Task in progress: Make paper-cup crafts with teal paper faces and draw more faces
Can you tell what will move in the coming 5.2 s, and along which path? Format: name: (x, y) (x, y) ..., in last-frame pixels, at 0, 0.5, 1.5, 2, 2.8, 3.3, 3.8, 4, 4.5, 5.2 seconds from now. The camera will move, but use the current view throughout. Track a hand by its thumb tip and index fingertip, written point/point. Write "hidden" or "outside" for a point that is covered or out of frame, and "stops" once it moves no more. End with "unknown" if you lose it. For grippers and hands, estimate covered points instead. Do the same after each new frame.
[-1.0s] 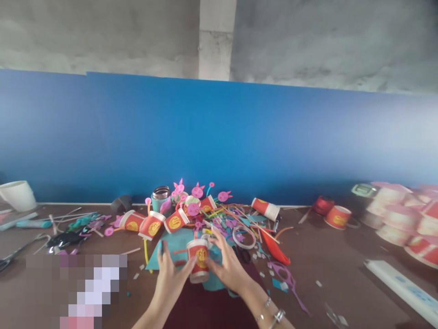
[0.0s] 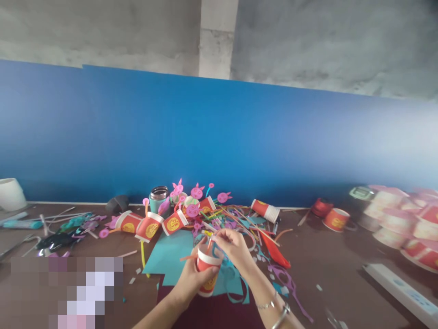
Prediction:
teal paper face cutout: (210, 234) (211, 235) (211, 231) (211, 233) (208, 239) (209, 233) (205, 242) stops
right hand: (214, 236)/(215, 241) (214, 237)/(219, 244) (213, 240)/(219, 231) (214, 240)/(214, 235) (209, 242)/(211, 249) (216, 236)/(213, 237) (215, 243)/(213, 251) (216, 243)/(213, 252) stops

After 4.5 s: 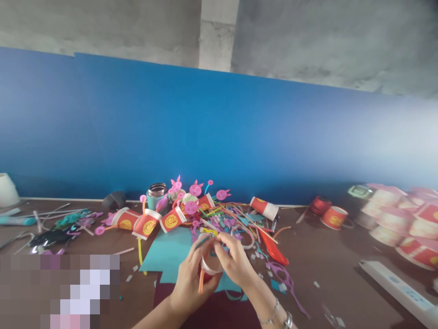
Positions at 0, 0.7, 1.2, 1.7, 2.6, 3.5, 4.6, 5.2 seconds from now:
red paper cup with orange and blue straws: (210, 264) (211, 265) (210, 267) (210, 266) (211, 268) (209, 268) (211, 272) (211, 278)
teal paper face cutout: (204, 240) (204, 241) (204, 242) (204, 241) (205, 243) (213, 239) (212, 239) (219, 236)
left hand: (215, 269)/(213, 240) (216, 271)/(214, 240) (215, 272)/(213, 241) (213, 271)/(211, 242) (214, 273)/(214, 243) (216, 269)/(210, 241) (221, 275)/(216, 248) (216, 274)/(210, 234)
right hand: (215, 242)/(212, 250) (216, 244)/(213, 251) (216, 243)/(216, 248) (213, 241)/(215, 247) (214, 244)/(214, 251) (222, 245)/(221, 251) (216, 238)/(222, 253) (222, 236)/(222, 238)

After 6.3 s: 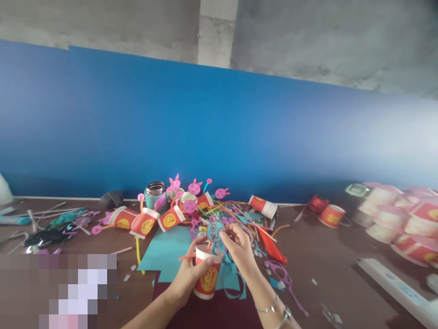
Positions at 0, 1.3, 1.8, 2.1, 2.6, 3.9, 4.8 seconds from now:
red paper cup with orange and blue straws: (207, 272) (209, 274) (209, 272) (215, 269) (211, 272) (213, 276) (210, 244)
teal paper face cutout: (216, 231) (219, 233) (215, 230) (224, 229) (222, 228) (216, 233) (201, 212)
left hand: (212, 257)/(207, 236) (214, 261)/(210, 239) (213, 260)/(208, 235) (212, 257)/(209, 241) (204, 245)/(202, 251) (205, 245)/(212, 244) (194, 229)/(200, 226)
right hand: (221, 231)/(223, 236) (216, 237)/(222, 228) (214, 236)/(213, 232) (218, 233)/(215, 238) (216, 234)/(215, 241) (213, 238)/(211, 245) (225, 229)/(222, 231)

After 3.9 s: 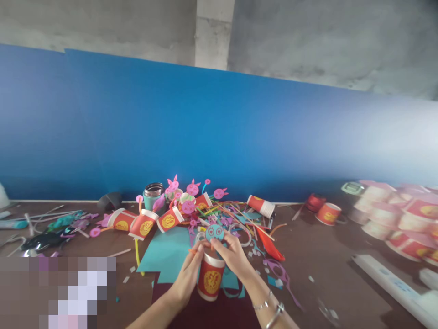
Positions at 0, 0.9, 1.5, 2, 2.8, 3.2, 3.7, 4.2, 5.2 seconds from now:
red paper cup with orange and blue straws: (211, 275) (209, 244) (206, 256) (209, 253) (215, 250) (214, 252) (209, 237) (217, 239) (213, 248)
teal paper face cutout: (215, 233) (200, 213) (205, 220) (215, 226) (224, 222) (222, 223) (214, 208) (216, 208) (199, 222)
left hand: (203, 246)/(210, 244) (193, 230)/(199, 226) (198, 229)/(204, 231) (215, 242)/(206, 221) (218, 255)/(214, 230) (219, 254)/(217, 233) (210, 239)/(204, 226) (200, 232)/(204, 231) (208, 230)/(211, 226)
right hand: (212, 238)/(210, 245) (224, 229)/(221, 231) (220, 232)/(220, 241) (219, 234)/(218, 232) (224, 229)/(222, 231) (222, 230)/(221, 231) (224, 231)/(223, 216) (219, 235)/(217, 222) (213, 244)/(209, 236)

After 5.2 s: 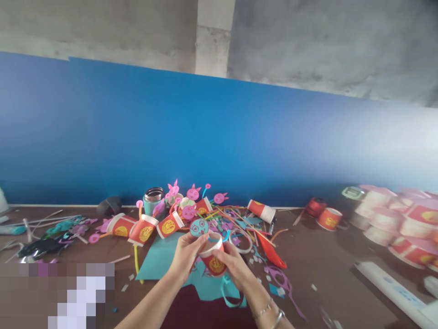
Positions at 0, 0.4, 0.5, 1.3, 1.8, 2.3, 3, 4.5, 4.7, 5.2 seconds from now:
red paper cup with orange and blue straws: (214, 255) (214, 254) (213, 255) (219, 252) (219, 253) (219, 249) (214, 247) (207, 254) (208, 252) (201, 241)
teal paper face cutout: (199, 228) (199, 229) (197, 228) (206, 248) (205, 250) (206, 244) (197, 229) (197, 230) (196, 230) (190, 216)
left hand: (209, 236)/(212, 232) (209, 236)/(211, 235) (209, 236)/(211, 235) (214, 250)/(219, 244) (211, 249)/(215, 246) (211, 246)/(215, 243) (209, 234)/(211, 235) (200, 231)/(203, 234) (201, 231)/(203, 233) (191, 224)/(200, 228)
right hand: (214, 250)/(210, 242) (213, 249)/(211, 240) (214, 252)/(212, 238) (220, 266)/(219, 238) (219, 266)/(217, 238) (219, 259)/(217, 235) (218, 241)/(215, 238) (211, 249)/(210, 242) (212, 245)/(209, 241) (204, 254)/(204, 263)

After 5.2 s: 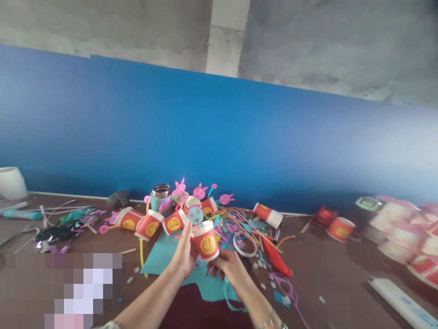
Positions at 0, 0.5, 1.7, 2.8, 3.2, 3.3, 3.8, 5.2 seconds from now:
red paper cup with orange and blue straws: (206, 241) (208, 234) (209, 235) (215, 246) (220, 252) (221, 255) (206, 235) (186, 251)
teal paper face cutout: (196, 215) (201, 210) (207, 205) (221, 216) (232, 227) (233, 229) (206, 206) (196, 225)
left hand: (197, 223)/(206, 228) (211, 232)/(211, 232) (212, 235)/(211, 230) (219, 246)/(217, 234) (223, 257)/(221, 242) (226, 263)/(223, 247) (210, 239)/(206, 229) (217, 243)/(220, 249)
right hand: (208, 255)/(207, 263) (210, 250)/(209, 258) (217, 248)/(215, 250) (231, 235)/(230, 238) (234, 235)/(233, 234) (232, 236)/(232, 242) (229, 243)/(226, 242) (242, 248)/(239, 248)

